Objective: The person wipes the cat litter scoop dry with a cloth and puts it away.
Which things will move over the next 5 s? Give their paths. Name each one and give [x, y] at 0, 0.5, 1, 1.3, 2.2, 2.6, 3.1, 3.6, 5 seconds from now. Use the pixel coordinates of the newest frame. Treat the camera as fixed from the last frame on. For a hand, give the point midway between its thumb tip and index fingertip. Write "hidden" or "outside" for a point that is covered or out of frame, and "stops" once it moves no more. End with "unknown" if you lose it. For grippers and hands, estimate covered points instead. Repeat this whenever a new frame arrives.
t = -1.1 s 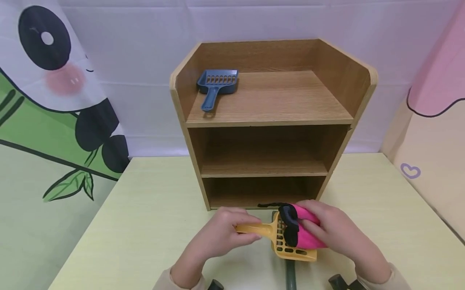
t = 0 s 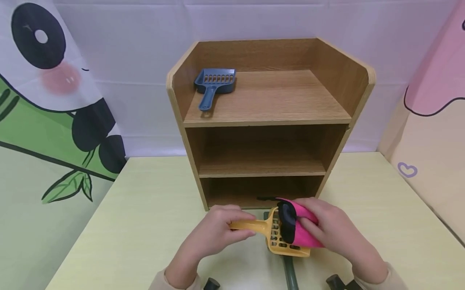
yellow litter scoop: [275, 231] [278, 243] [273, 229] [271, 224] [271, 223] [273, 230] [269, 218] [268, 203] [276, 202]
pink and black cloth: [299, 222] [292, 229] [298, 221] [299, 216] [295, 213] [287, 215] [298, 211] [299, 219] [301, 205]
left hand: [250, 227] [257, 235] [249, 226] [247, 220] [247, 220] [254, 223] [245, 218] [244, 210] [260, 214]
right hand: [288, 212] [279, 219] [287, 211] [289, 206] [285, 204] [270, 206] [287, 198] [305, 190] [301, 188]

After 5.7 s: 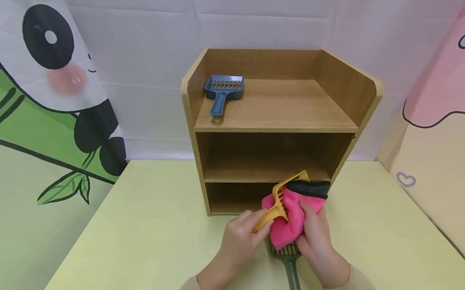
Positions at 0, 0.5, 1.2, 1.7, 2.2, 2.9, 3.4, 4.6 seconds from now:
yellow litter scoop: [280, 205] [280, 206] [279, 208] [271, 211] [266, 216] [264, 217] [266, 216] [259, 223]
pink and black cloth: [296, 211] [295, 214] [306, 214] [322, 209] [293, 218] [294, 208] [297, 209] [291, 215]
left hand: [264, 217] [266, 218] [260, 216] [252, 216] [252, 222] [253, 219] [252, 219] [255, 222]
right hand: [297, 192] [292, 197] [310, 194] [324, 189] [284, 207] [276, 213] [284, 209] [278, 220]

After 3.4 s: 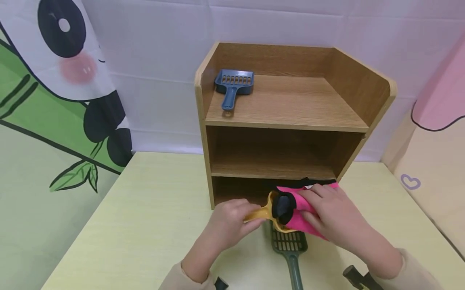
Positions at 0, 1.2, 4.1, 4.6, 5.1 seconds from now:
yellow litter scoop: [272, 212] [264, 218] [282, 210] [290, 213] [282, 210]
pink and black cloth: [302, 206] [296, 212] hidden hidden [315, 209]
right hand: [290, 205] [283, 216] unknown

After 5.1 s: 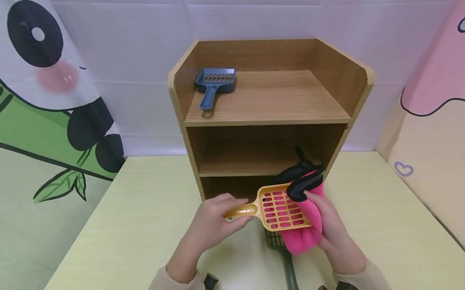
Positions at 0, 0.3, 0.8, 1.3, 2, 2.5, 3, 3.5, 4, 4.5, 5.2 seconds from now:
yellow litter scoop: [270, 208] [263, 205] [245, 186] [246, 137] [247, 104] [253, 105] [255, 95] [256, 89] stops
pink and black cloth: [304, 205] [311, 201] [316, 200] [319, 201] [318, 203] [320, 201] [320, 202] [320, 201] [321, 201] stops
left hand: [244, 212] [235, 212] [217, 196] [216, 153] [226, 116] [243, 138] [250, 124] [251, 111] [248, 115] [242, 154] [245, 197]
right hand: [295, 186] [305, 181] [309, 185] [312, 186] [312, 187] [313, 187] [314, 186] [313, 187] [315, 187] stops

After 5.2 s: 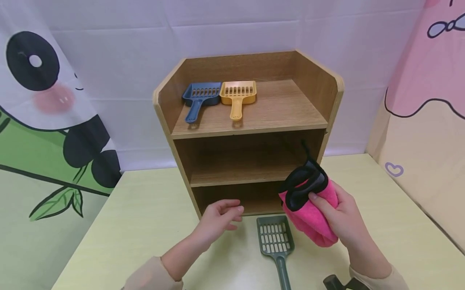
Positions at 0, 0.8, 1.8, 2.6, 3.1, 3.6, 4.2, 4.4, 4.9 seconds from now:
pink and black cloth: [310, 202] [310, 201] [310, 202] [309, 202] [310, 201] [311, 201] [311, 200] [311, 201] [299, 211]
green litter scoop: [277, 249] [277, 249] [273, 245] [259, 235] [260, 234] [250, 224] [247, 215] [250, 211] [263, 206]
left hand: [235, 204] [256, 254] [260, 247] [231, 231] [236, 238] [223, 228] [216, 221] [220, 217] [235, 210]
right hand: [303, 190] [304, 190] [304, 190] [303, 190] [303, 190] [304, 189] [304, 187] [304, 186] [288, 196]

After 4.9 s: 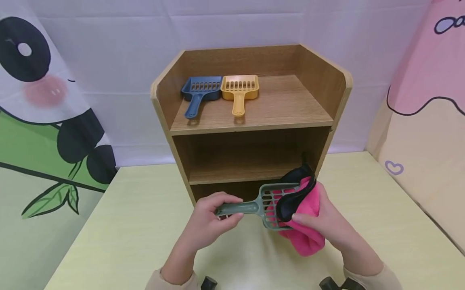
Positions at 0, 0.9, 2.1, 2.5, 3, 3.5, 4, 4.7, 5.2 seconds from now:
pink and black cloth: [302, 211] [309, 197] [313, 196] [284, 209] [288, 207] [290, 206] [279, 234] [287, 222] [285, 226]
green litter scoop: [266, 207] [267, 212] [263, 211] [257, 214] [261, 217] [264, 227] [267, 244] [263, 231] [266, 235]
left hand: [236, 210] [239, 217] [232, 216] [233, 218] [240, 222] [239, 228] [249, 237] [242, 230] [245, 233]
right hand: [290, 195] [304, 182] [310, 188] [277, 203] [282, 194] [288, 197] [264, 223] [277, 214] [274, 216]

